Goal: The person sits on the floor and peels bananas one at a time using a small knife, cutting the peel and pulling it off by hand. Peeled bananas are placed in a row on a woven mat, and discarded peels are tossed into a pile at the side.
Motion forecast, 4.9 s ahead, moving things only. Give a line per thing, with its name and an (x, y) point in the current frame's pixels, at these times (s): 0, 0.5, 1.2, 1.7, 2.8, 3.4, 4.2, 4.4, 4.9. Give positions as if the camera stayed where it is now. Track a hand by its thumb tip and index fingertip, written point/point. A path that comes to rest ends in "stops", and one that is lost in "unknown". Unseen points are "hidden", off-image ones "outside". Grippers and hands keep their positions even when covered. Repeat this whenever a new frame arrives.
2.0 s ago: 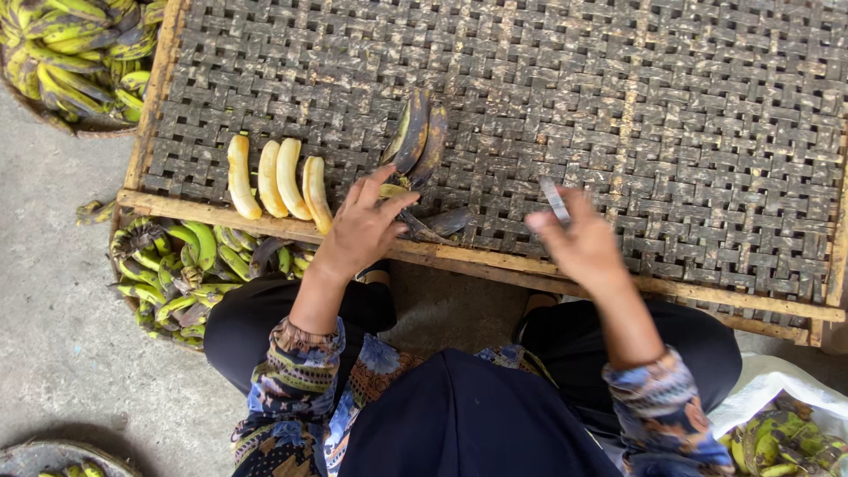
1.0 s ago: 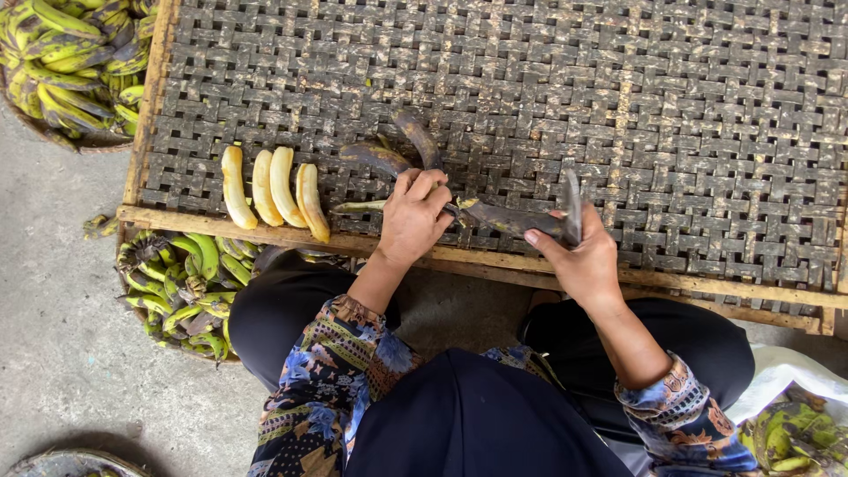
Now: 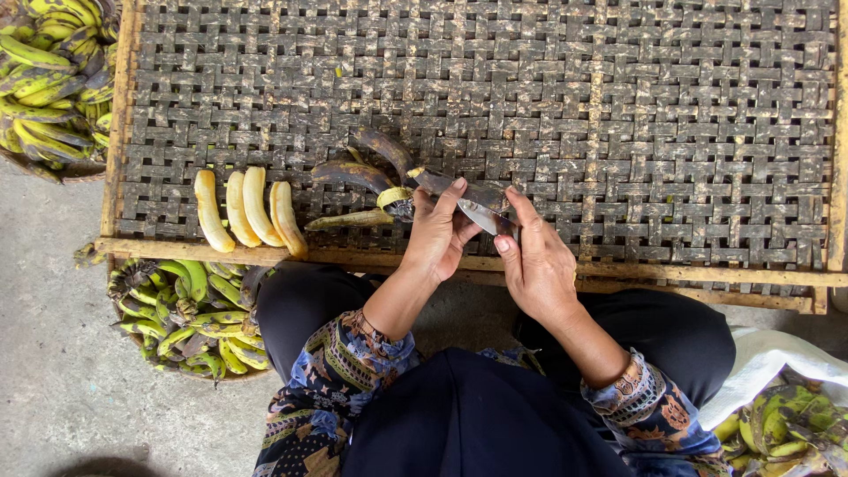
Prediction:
small knife: (493, 223) (507, 219) (475, 258) hidden hidden (529, 209) (545, 214) (546, 216) (614, 212)
ripe banana: (461, 193) (468, 203) (468, 230) (489, 272) (500, 231) (495, 225) (498, 232) stops
left hand: (459, 182)/(446, 184) (469, 197)/(454, 195) (446, 197)/(457, 198) (501, 260)/(520, 231) (481, 207)/(503, 203) (475, 209)/(492, 200) (480, 211)/(480, 194) (518, 230)/(487, 187) (487, 207)/(494, 176)
right hand: (498, 236)/(515, 190) (507, 231)/(530, 195) (464, 268)/(494, 235) (614, 194)/(613, 184) unknown

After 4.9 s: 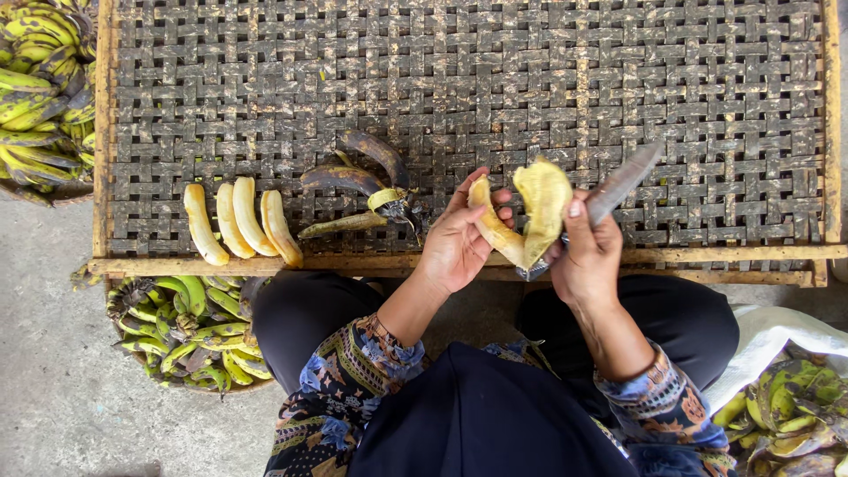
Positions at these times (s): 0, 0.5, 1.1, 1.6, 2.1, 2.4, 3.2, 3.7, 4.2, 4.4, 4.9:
small knife: (607, 199) hidden hidden (441, 273) (441, 269) (434, 268) (441, 226) (450, 206) (475, 193) (459, 171) (422, 178)
ripe banana: (493, 227) (450, 223) (447, 214) (414, 212) (417, 212) (424, 217) (442, 227) (452, 234) (431, 243) (358, 250) (300, 213)
banana peel: (542, 205) (670, 318) (817, 446) hidden hidden hidden hidden hidden hidden hidden hidden
left hand: (480, 203)/(484, 170) (422, 176)/(449, 162) (412, 171)/(438, 171) (371, 171)/(403, 160) (364, 174)/(382, 157) (378, 177)/(396, 165) (406, 175)/(428, 170) (433, 181)/(453, 181) (412, 190)/(452, 182) (332, 204)/(369, 184) (320, 204)/(288, 180)
right hand: (574, 205)/(564, 198) outside outside (449, 288)/(445, 246) (450, 282)/(451, 239) (447, 279)/(450, 244) (461, 241)/(459, 211) (470, 222)/(473, 195) (483, 211)/(446, 185) (466, 191)/(474, 152) (402, 216)/(426, 188)

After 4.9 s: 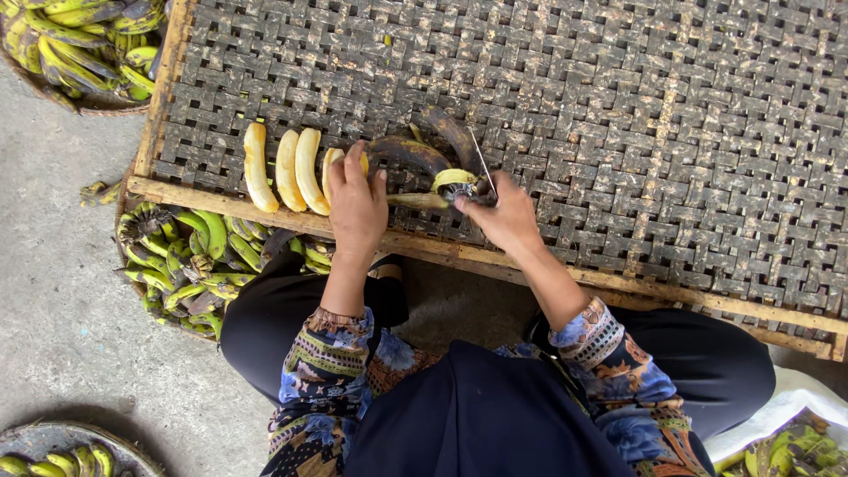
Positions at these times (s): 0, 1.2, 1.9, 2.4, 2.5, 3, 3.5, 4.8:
small knife: (486, 172) outside outside (840, 468) outside (719, 375) (561, 233) (784, 168)
ripe banana: (409, 151) (551, 206) (525, 213) (525, 216) (527, 216) (527, 223) (507, 206) (533, 258)
ripe banana: (456, 136) (582, 186) (555, 186) (560, 181) (558, 183) stops
banana bunch stalk: (441, 193) (833, 257) hidden hidden hidden hidden hidden hidden
left hand: (381, 174)/(357, 143) (564, 205)/(573, 168) (544, 179)/(532, 167) (556, 191)/(522, 158) (557, 187)/(517, 162) (516, 180)/(512, 190) (493, 178)/(485, 190) (551, 232)/(560, 222)
right hand: (458, 205)/(485, 183) (779, 257)/(799, 216) unknown

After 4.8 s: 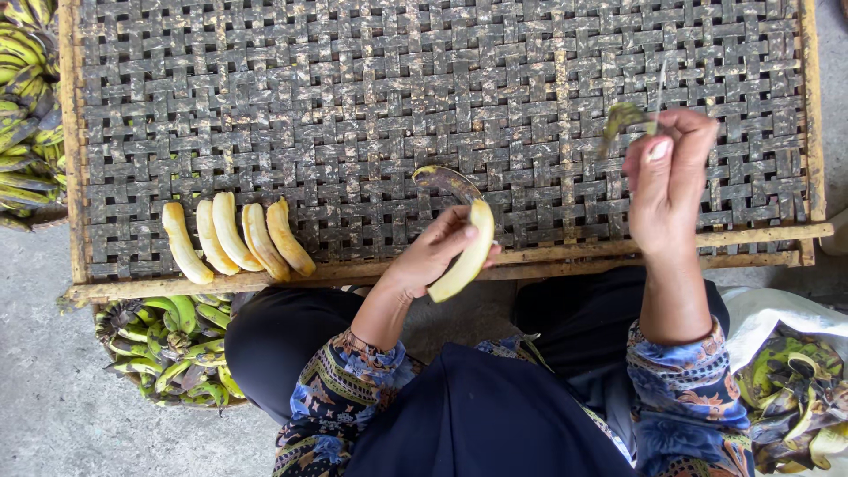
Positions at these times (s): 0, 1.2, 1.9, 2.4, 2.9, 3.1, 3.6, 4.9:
small knife: (659, 106) (532, 182) hidden hidden (646, 264) (443, 283) (438, 281) (453, 220)
ripe banana: (468, 254) (477, 232) (460, 227) (440, 216) (412, 214) (409, 218) (411, 221) (449, 249)
banana peel: hidden (499, 231) hidden hidden (796, 420) stops
left hand: (473, 226)/(485, 211) (439, 202)/(464, 187) (445, 193)/(471, 176) (415, 181)/(428, 152) (374, 173)/(378, 153) (348, 180)/(367, 161) (350, 185)/(374, 174) (437, 191)/(459, 195)
right hand: (643, 146)/(645, 132) (501, 199)/(507, 192) unknown

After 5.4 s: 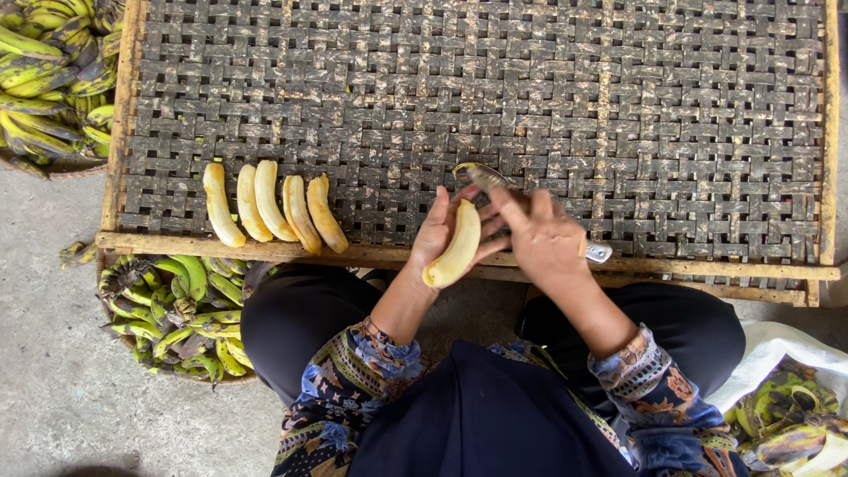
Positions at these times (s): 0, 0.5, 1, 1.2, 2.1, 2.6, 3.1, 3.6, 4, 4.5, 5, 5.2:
small knife: (523, 205) (507, 175) (479, 207) (475, 239) (472, 237) (587, 168) (538, 192) (569, 192) (541, 203) (516, 203) (528, 201) (530, 205)
ripe banana: (458, 246) (340, 187) (352, 201) stops
ripe banana: (482, 176) (489, 176) (449, 210) (442, 209) (451, 211) (487, 251) (514, 235) (511, 229) (503, 226) (485, 214) stops
left hand: (441, 187)/(478, 187) (363, 176)/(330, 148) (446, 178)/(446, 175) (431, 173)/(430, 179) (449, 187)/(448, 180) (500, 231)/(500, 218) (514, 224)/(522, 204) (501, 214)/(515, 202) (487, 207)/(503, 198) (460, 200)/(477, 188) (464, 204)/(478, 193) (469, 201)/(484, 194)
right hand: (516, 216)/(501, 181) (496, 201)/(517, 179) (501, 221)/(485, 204) (485, 252)/(482, 206) (474, 248)/(485, 221) (593, 184)/(616, 171) (532, 206)/(542, 192) (545, 200)/(541, 198) (526, 207)/(531, 203) (506, 214)/(514, 211) (512, 211)/(511, 203) (505, 212)/(517, 208)

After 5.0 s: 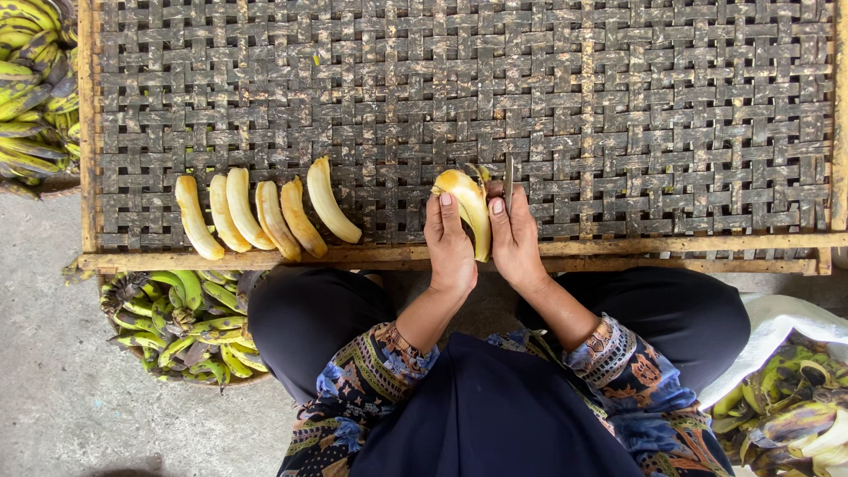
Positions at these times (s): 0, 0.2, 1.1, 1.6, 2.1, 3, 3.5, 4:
small knife: (509, 189) (512, 193) (486, 210) (497, 209) (530, 194) hidden hidden (472, 263)
ripe banana: (468, 208) (470, 209) (446, 205) (453, 216) (478, 213) (451, 185) (448, 218) (419, 207)
banana peel: hidden hidden hidden hidden (496, 224) (674, 339) (803, 422) hidden
left hand: (444, 197)/(458, 183) (449, 194)/(464, 184) (429, 190)/(444, 174) (449, 192)/(455, 175) (458, 188)/(472, 179) (471, 191)/(455, 149) (425, 183)/(424, 149) (369, 168)/(388, 151)
right hand: (492, 201)/(492, 193) (485, 203)/(498, 197) (473, 222)/(483, 208) (477, 217)/(481, 210) (508, 203)/(514, 198) unknown

